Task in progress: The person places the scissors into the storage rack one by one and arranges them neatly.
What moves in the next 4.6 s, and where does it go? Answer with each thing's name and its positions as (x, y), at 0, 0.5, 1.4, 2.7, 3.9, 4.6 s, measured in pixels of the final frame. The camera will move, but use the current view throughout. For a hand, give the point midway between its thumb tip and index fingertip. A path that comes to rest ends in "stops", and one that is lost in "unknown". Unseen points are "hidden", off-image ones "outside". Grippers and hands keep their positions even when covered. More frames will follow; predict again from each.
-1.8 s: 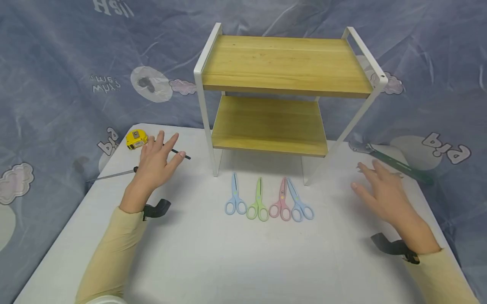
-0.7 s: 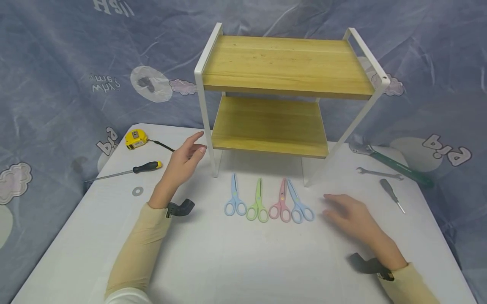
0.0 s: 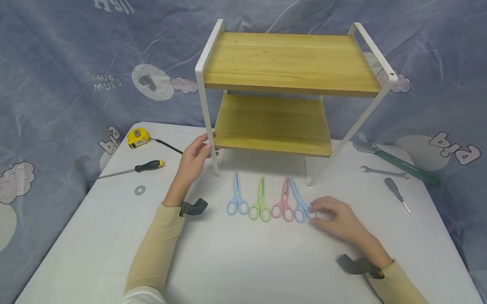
light blue scissors: (301, 205) (301, 205) (301, 203) (306, 203) (309, 214) (311, 216)
right hand: (316, 217) (315, 221) (317, 218) (322, 204) (318, 221) (320, 223)

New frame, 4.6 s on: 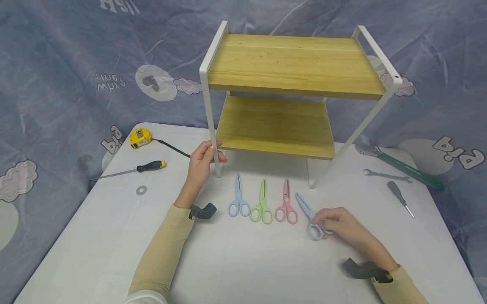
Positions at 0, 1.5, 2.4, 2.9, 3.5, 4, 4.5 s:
light blue scissors: (313, 219) (319, 205) (319, 127) (270, 77) (240, 58) (235, 58) (232, 60)
right hand: (322, 225) (330, 217) (338, 142) (281, 88) (242, 62) (237, 64) (233, 66)

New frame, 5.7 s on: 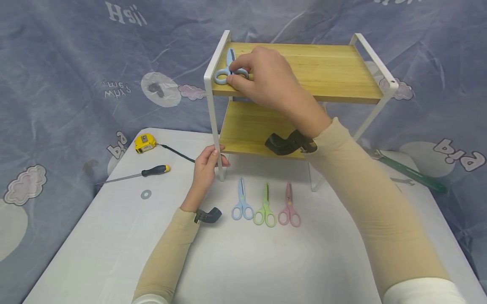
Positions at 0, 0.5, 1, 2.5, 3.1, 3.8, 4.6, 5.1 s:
right hand: (234, 76) (234, 76) (234, 76) (245, 79) (245, 95) (268, 179) (298, 210) (309, 216)

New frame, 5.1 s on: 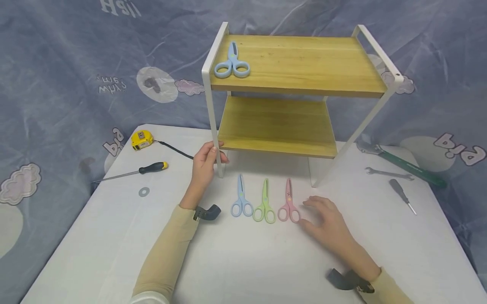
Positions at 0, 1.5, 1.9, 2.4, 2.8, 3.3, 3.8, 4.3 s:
pink scissors: (289, 204) (296, 209) (296, 208) (295, 209) (295, 209) (296, 210) (296, 214) (297, 216)
right hand: (309, 214) (311, 227) (311, 227) (315, 225) (316, 222) (314, 217) stops

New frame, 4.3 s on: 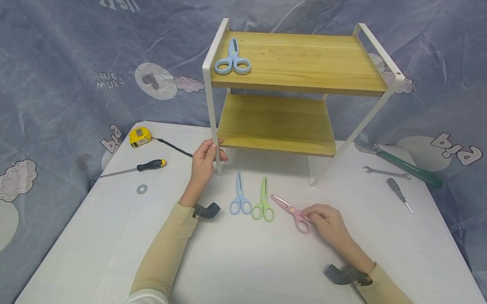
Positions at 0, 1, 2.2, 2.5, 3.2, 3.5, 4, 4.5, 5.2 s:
pink scissors: (296, 214) (298, 205) (295, 210) (295, 211) (294, 210) (294, 211) (305, 196) (313, 162) (299, 58)
right hand: (312, 215) (315, 210) (302, 222) (301, 223) (301, 222) (301, 221) (317, 208) (330, 169) (308, 64)

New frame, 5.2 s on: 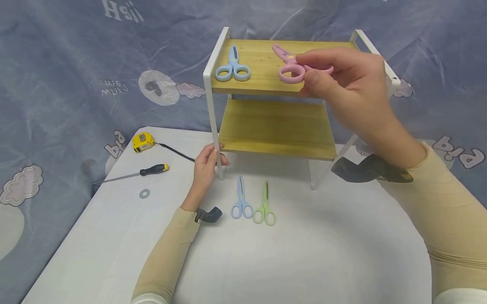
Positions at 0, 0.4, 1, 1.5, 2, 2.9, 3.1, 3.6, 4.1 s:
pink scissors: (295, 64) (279, 66) (267, 69) (259, 68) stops
right hand: (305, 70) (280, 68) (265, 74) (261, 74) (264, 73) (266, 74) (266, 73) (268, 73) (288, 87)

